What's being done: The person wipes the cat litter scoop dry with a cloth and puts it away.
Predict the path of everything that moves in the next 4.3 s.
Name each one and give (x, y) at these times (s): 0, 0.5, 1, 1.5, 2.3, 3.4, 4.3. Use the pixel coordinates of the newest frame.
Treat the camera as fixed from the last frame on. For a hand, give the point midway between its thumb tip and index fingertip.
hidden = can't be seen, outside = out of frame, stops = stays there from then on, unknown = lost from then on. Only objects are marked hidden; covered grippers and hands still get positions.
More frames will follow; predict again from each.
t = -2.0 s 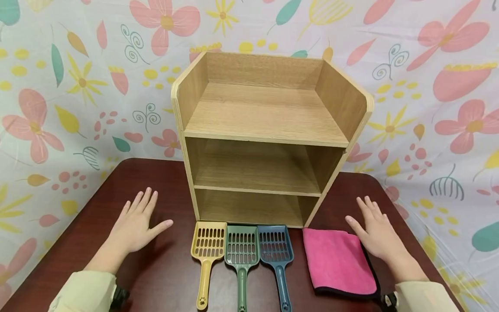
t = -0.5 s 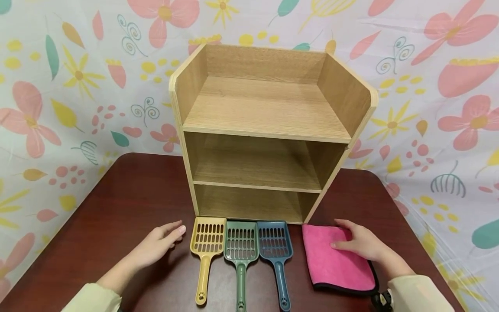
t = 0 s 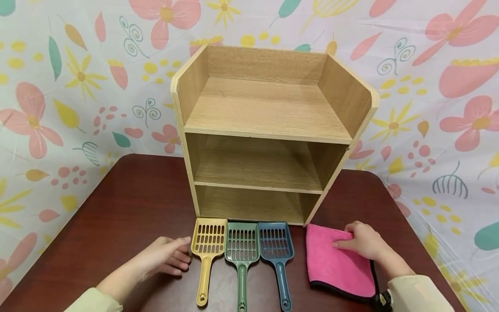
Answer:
yellow litter scoop: (208, 249) (208, 249) (203, 250) (196, 247) (202, 235) (263, 235) (274, 226)
pink cloth with black trim: (341, 262) (343, 260) (343, 260) (340, 251) (339, 245) (289, 234) (300, 237)
left hand: (198, 247) (212, 262) (211, 274) (194, 265) (195, 243) (257, 244) (265, 229)
right hand: (347, 244) (360, 241) (363, 242) (360, 234) (359, 232) (295, 232) (310, 222)

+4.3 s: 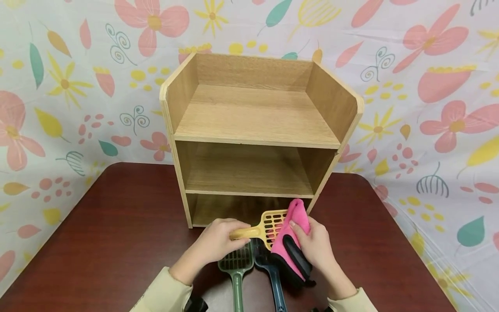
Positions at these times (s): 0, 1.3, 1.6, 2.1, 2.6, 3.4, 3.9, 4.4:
yellow litter scoop: (267, 231) (262, 246) (264, 246) (262, 239) (260, 233) (269, 226) (274, 222) (273, 225)
pink cloth with black trim: (293, 241) (288, 247) (287, 244) (293, 240) (293, 240) (297, 237) (295, 236) (301, 234)
left hand: (258, 234) (256, 237) (258, 239) (252, 235) (248, 232) (263, 241) stops
right hand: (302, 225) (274, 228) (272, 228) (287, 224) (297, 220) (312, 225) (305, 227) (313, 225)

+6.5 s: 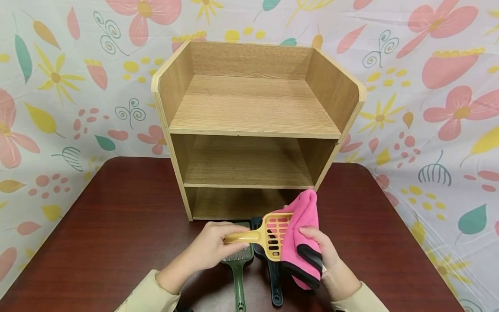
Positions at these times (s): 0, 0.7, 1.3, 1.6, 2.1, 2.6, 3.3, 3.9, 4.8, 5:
yellow litter scoop: (267, 237) (259, 227) (257, 231) (262, 230) (262, 232) (266, 232) (266, 232) (263, 227) (264, 224) (261, 221)
pink cloth with black trim: hidden (304, 226) (287, 226) (298, 226) (299, 225) (301, 227) (298, 229) (316, 227) stops
left hand: (257, 239) (245, 233) (255, 235) (256, 234) (253, 236) (257, 237) (261, 236) (255, 232) (255, 228) (252, 226)

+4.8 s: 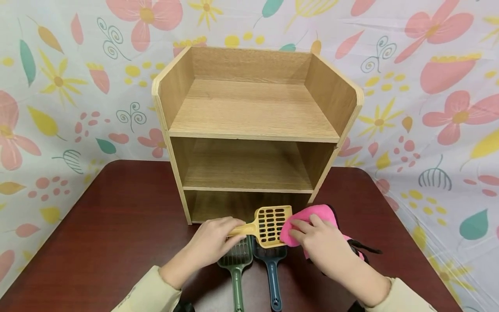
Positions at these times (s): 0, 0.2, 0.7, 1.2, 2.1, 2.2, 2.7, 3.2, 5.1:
yellow litter scoop: (263, 227) (261, 224) (264, 229) (259, 225) (259, 225) (262, 230) (260, 231) (267, 247) (260, 233)
pink cloth with black trim: (315, 229) (315, 228) (299, 227) (313, 225) (305, 223) (296, 225) (310, 232) (303, 242) (293, 232)
left hand: (254, 231) (251, 229) (259, 232) (252, 229) (250, 230) (254, 232) (251, 234) (256, 245) (249, 232)
right hand: (306, 234) (307, 230) (291, 232) (304, 230) (299, 229) (293, 231) (303, 224) (298, 220) (290, 222)

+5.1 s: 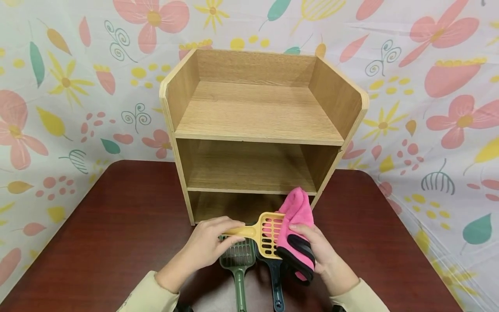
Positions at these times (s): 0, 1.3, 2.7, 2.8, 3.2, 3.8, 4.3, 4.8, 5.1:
yellow litter scoop: (264, 234) (270, 220) (268, 224) (267, 226) (267, 235) (264, 228) (254, 217) (241, 186) (232, 159)
pink cloth with black trim: (296, 234) (296, 229) (300, 230) (300, 231) (301, 229) (316, 227) (329, 238) (330, 244) (328, 245)
left hand: (253, 233) (267, 238) (259, 238) (257, 239) (255, 238) (243, 228) (228, 219) (210, 194) (198, 172)
right hand: (294, 223) (302, 217) (307, 216) (305, 217) (301, 219) (320, 217) (336, 227) (336, 233) (334, 233)

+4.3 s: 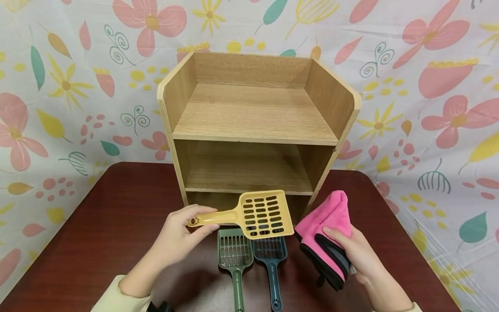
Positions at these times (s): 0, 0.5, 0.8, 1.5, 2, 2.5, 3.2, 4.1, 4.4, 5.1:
yellow litter scoop: (250, 216) (236, 185) (228, 159) (211, 126) (196, 122) (198, 115) (202, 106) (204, 102) stops
pink cloth with black trim: (325, 237) (326, 243) (324, 244) (321, 244) (321, 244) (320, 245) (321, 247) stops
left hand: (224, 219) (206, 194) (195, 172) (188, 138) (196, 147) (198, 146) (204, 127) (204, 121) (198, 138) (215, 198)
right hand: (332, 226) (332, 232) (330, 233) (328, 232) (328, 231) (328, 233) stops

